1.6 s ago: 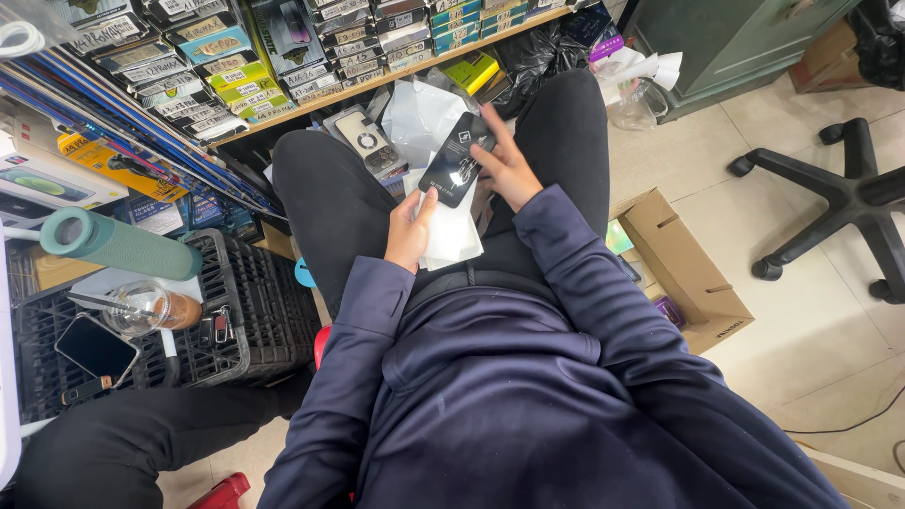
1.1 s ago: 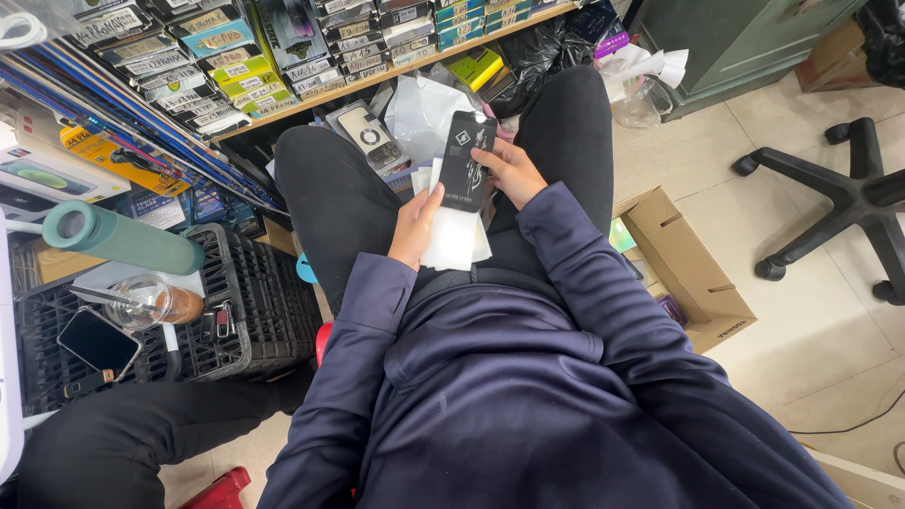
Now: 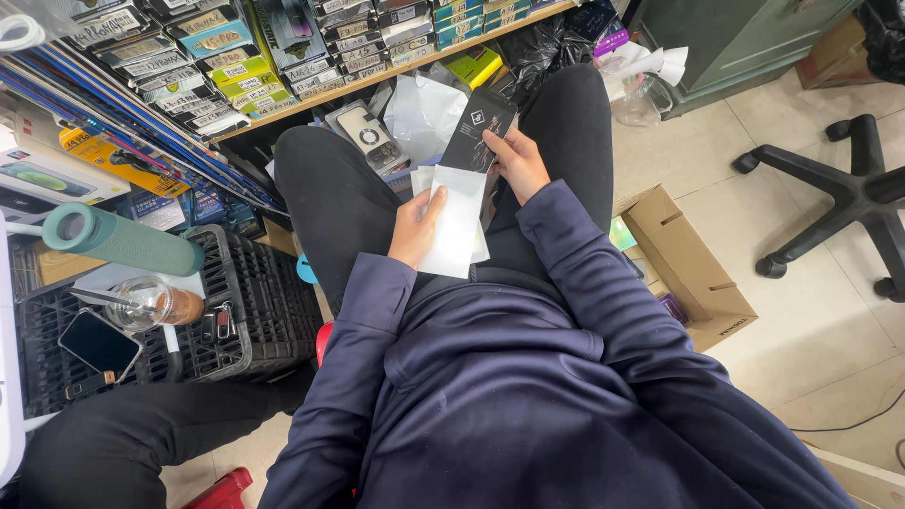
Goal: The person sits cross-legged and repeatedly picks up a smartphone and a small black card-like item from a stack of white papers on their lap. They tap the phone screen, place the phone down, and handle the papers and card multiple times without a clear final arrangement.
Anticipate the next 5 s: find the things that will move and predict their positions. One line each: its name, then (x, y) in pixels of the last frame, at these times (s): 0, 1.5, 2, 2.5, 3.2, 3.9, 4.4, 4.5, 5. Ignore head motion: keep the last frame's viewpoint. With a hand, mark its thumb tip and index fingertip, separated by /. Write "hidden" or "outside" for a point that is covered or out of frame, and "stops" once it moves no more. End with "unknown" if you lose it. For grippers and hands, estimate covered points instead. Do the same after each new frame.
white protective sleeve: (452, 222) (544, 133) (665, 286) (635, 311) hidden hidden hidden hidden hidden
right hand: (481, 132)/(476, 136) (594, 115)/(604, 94) (699, 282)/(708, 280) (657, 325)/(665, 314) (505, 126)/(499, 116) (473, 149)/(470, 149) (465, 155)/(467, 145) (465, 156)/(463, 150) (467, 151)/(463, 155)

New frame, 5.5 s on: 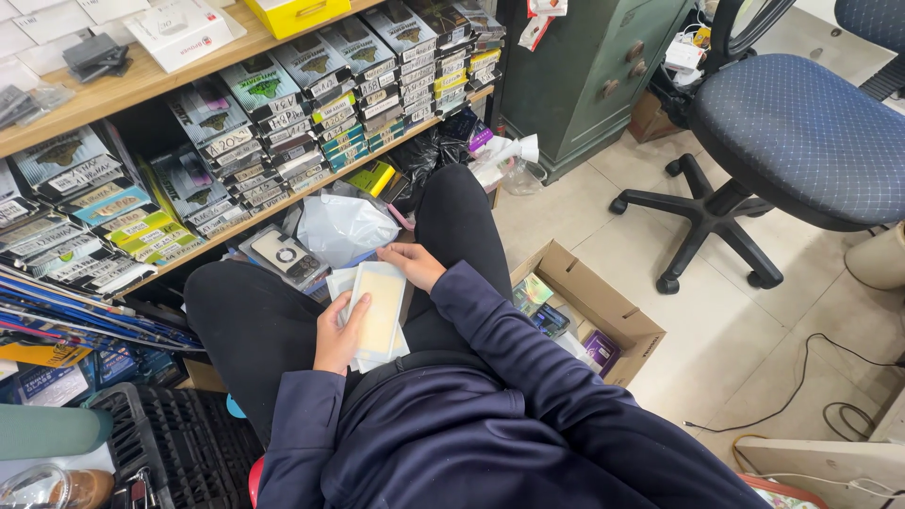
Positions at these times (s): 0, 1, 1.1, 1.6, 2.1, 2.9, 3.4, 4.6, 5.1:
yellow screen protector with black border: (376, 311) (375, 313) (375, 311) (380, 263) (395, 225) (371, 257) stops
left hand: (371, 294)/(369, 292) (369, 295)/(368, 291) (372, 295)/(370, 291) (371, 294)/(371, 290) (365, 290)/(368, 291) (361, 291)/(364, 288) (361, 292)/(365, 289) (355, 288)/(357, 282) (354, 289)/(357, 284)
right hand: (379, 252)/(378, 267) (371, 263)/(375, 271) (373, 259)/(377, 266) (387, 231)/(386, 240) (414, 209)/(403, 217) (371, 249)/(370, 226) (379, 242)/(379, 212) (351, 288)/(340, 277) (361, 270)/(352, 253)

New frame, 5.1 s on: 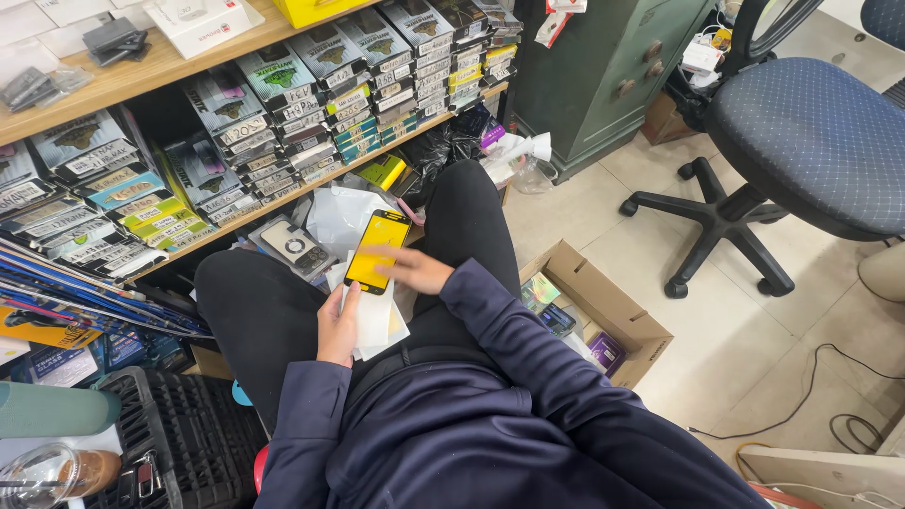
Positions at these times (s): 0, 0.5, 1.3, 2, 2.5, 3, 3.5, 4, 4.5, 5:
yellow screen protector with black border: (376, 252) (374, 251) (362, 247) (359, 244) (368, 247) (358, 243) (369, 247) (383, 251) stops
left hand: (362, 282)/(365, 277) (358, 284)/(359, 277) (351, 282)/(351, 276) (346, 281)/(344, 276) (358, 279)/(360, 274) (347, 280)/(348, 275) (357, 280)/(361, 276) (366, 282)/(371, 281) stops
right hand: (370, 264)/(361, 246) (375, 253)/(369, 229) (365, 287)/(351, 285) (367, 289)/(351, 289) (379, 251)/(376, 220) (375, 258)/(363, 248) (365, 284)/(351, 270) (380, 248)/(378, 217) (387, 237)/(384, 210) (377, 251)/(372, 226)

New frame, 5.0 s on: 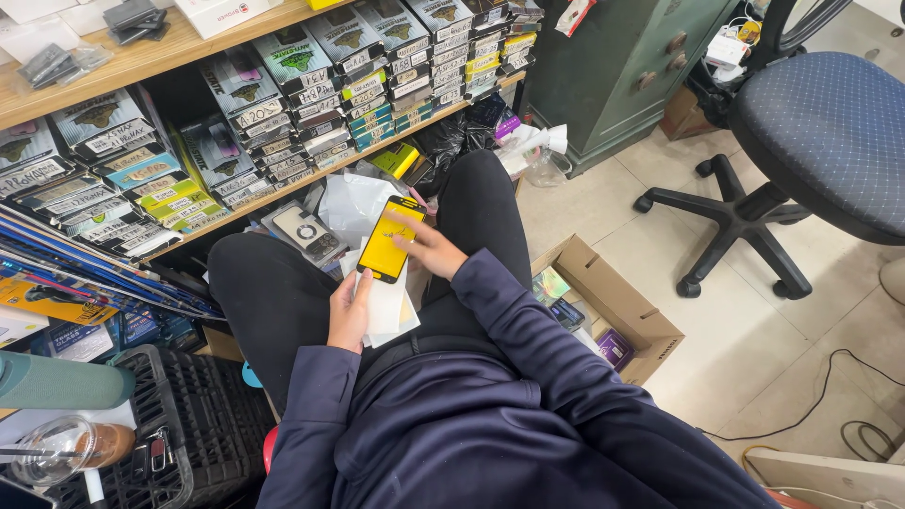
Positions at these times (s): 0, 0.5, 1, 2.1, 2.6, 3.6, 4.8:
yellow screen protector with black border: (392, 238) (387, 238) (381, 236) (380, 236) (370, 232) (392, 239) (385, 234)
left hand: (375, 269)/(380, 267) (374, 267)/(376, 264) (367, 268)/(369, 261) (369, 266)/(372, 262) (359, 265)/(361, 262) (377, 269)/(382, 268) (373, 269)/(375, 264)
right hand: (389, 240)/(385, 214) (383, 246)/(374, 232) (375, 273)/(361, 264) (398, 229)/(394, 202) (384, 255)/(370, 253) (388, 239)/(386, 215) (395, 235)/(392, 229)

